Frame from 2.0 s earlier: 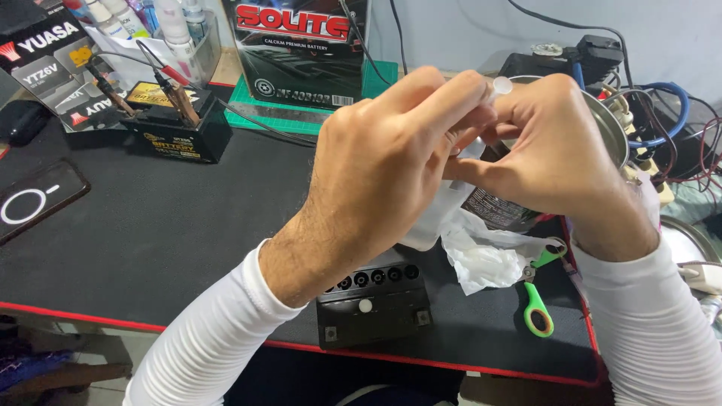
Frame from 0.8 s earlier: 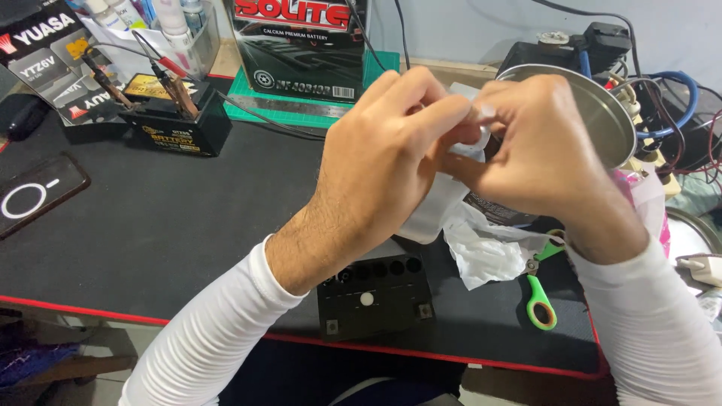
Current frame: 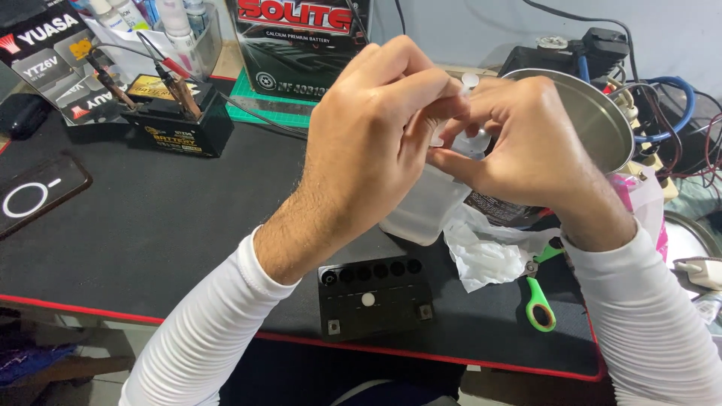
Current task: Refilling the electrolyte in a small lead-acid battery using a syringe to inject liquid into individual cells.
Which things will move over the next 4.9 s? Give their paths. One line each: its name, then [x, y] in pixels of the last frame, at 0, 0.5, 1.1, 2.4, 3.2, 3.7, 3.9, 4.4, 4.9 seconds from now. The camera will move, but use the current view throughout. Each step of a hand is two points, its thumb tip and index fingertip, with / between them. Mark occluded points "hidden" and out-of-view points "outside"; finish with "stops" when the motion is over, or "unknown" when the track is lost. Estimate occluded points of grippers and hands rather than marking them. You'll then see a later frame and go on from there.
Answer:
clear plastic syringe: [458, 107] [481, 108] [483, 109] [472, 112] [458, 117] [483, 101] [494, 124] [388, 206] [387, 215]
left hand: [449, 92]/[451, 111] [460, 103]/[463, 123] [478, 107]/[472, 126] [470, 91]/[471, 111] [446, 88]/[460, 92] [290, 357]/[310, 205] [360, 375]/[340, 269] [362, 348]/[336, 272] [362, 348]/[336, 272]
right hand: [435, 151]/[438, 152] [448, 157]/[464, 163] [455, 157]/[484, 167] [490, 119]/[489, 53] [447, 157]/[448, 85] [499, 76]/[495, 80] [505, 105]/[487, 121] [379, 221]/[392, 185] [373, 228]/[387, 202]

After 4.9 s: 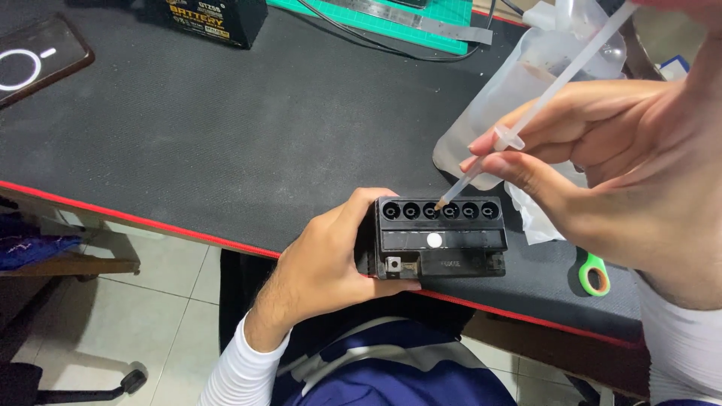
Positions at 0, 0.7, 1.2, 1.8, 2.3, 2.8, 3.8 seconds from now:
clear plastic syringe: [508, 138] [510, 140] [503, 148] [481, 169] [554, 130] [638, 8] [657, 4]
left hand: [416, 289]/[396, 204] [416, 289]/[395, 203] [416, 289]/[396, 204] [416, 288]/[396, 204] [420, 291]/[393, 205] [409, 310]/[401, 135] outside
right hand: [481, 154]/[515, 120] [496, 160]/[598, 65] [490, 166]/[562, 120] [482, 165]/[524, 156] [608, 98]/[639, 53] outside [565, 60]/[693, 7]

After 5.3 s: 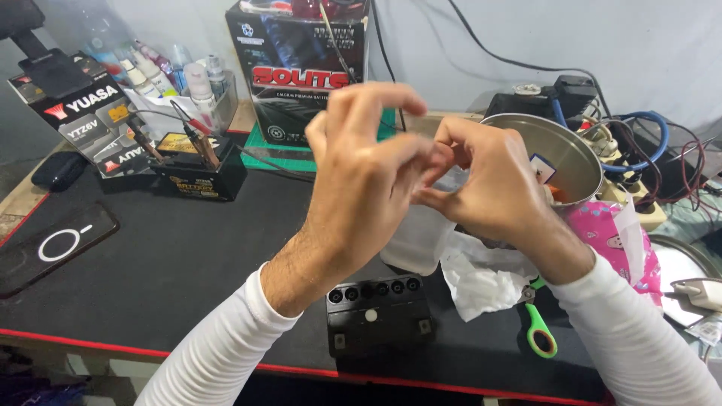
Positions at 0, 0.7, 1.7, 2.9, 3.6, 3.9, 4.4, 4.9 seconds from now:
clear plastic syringe: hidden hidden [427, 174] [433, 157] [434, 160] [436, 159] [431, 162] [431, 165]
left hand: [436, 159]/[424, 171] [435, 159]/[429, 172] [428, 149]/[441, 144] [427, 143]/[438, 134] [423, 150]/[444, 130] [428, 141]/[437, 135] [440, 134]/[432, 140] [435, 141]/[427, 141]
right hand: [411, 191]/[453, 173] [420, 194]/[461, 170] [434, 190]/[450, 144] [425, 186]/[446, 142] [429, 185]/[448, 143] [424, 188]/[426, 162] [427, 187]/[418, 181] [437, 173]/[435, 174]

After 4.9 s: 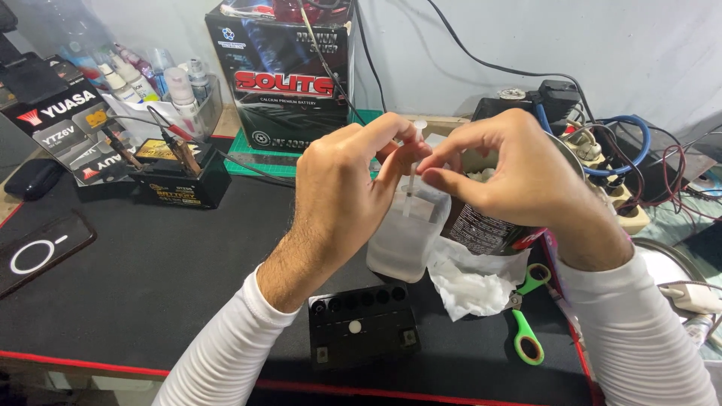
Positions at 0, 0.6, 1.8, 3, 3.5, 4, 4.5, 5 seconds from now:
clear plastic syringe: [413, 169] [412, 168] [451, 146] [357, 247] [361, 248] [364, 252] [361, 261] [356, 270]
left hand: [416, 144]/[408, 145] [421, 141]/[408, 142] [253, 351]/[282, 253] outside/[318, 302] outside/[317, 303] outside/[317, 304] outside/[317, 305] [336, 393]/[316, 309]
right hand: [419, 178]/[418, 178] [432, 139]/[530, 160] [462, 137]/[466, 128] [347, 263]/[373, 173] [352, 263]/[385, 196] [356, 271]/[391, 223] [355, 264]/[395, 248] [352, 266]/[372, 254]

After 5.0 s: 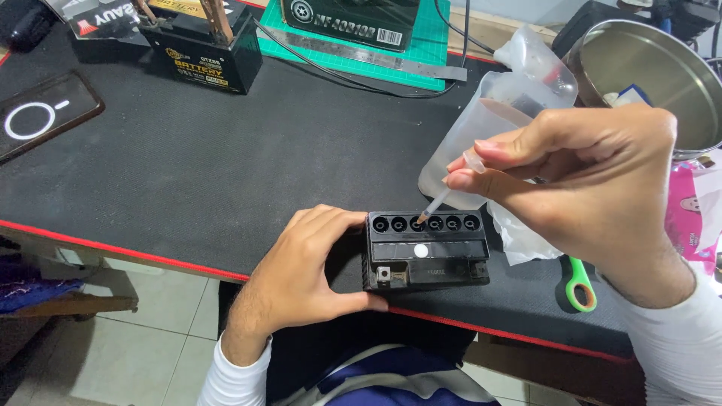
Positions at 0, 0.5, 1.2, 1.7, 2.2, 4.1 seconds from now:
clear plastic syringe: [453, 185] [499, 150] [550, 110] [524, 110] [524, 105] [531, 117]
left hand: [385, 312]/[369, 224] [386, 302]/[369, 228] [387, 299]/[369, 233] [388, 298]/[371, 229] [388, 299]/[371, 231] outside
right hand: [447, 180]/[483, 169] [513, 131]/[586, 105] [576, 139]/[566, 154] [545, 143]/[547, 160] [536, 145]/[550, 150] [259, 388]/[249, 380]

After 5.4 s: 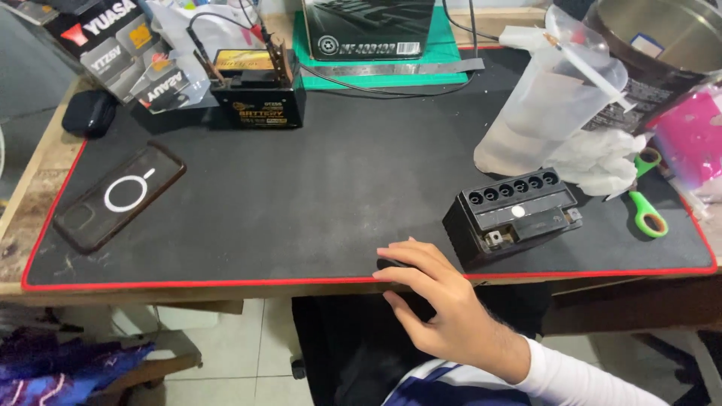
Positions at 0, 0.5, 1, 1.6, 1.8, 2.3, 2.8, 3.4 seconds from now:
stainless steel flask: hidden outside outside [527, 370] [529, 365] [536, 377] outside outside
steel flask lid: hidden hidden [539, 393] [548, 356] [524, 354] [551, 379] [409, 268] [377, 225]
right hand: [388, 292]/[379, 277] [391, 395]/[373, 307] outside/[473, 376] outside/[477, 341] outside/[487, 336] [516, 401]/[524, 370] outside unknown

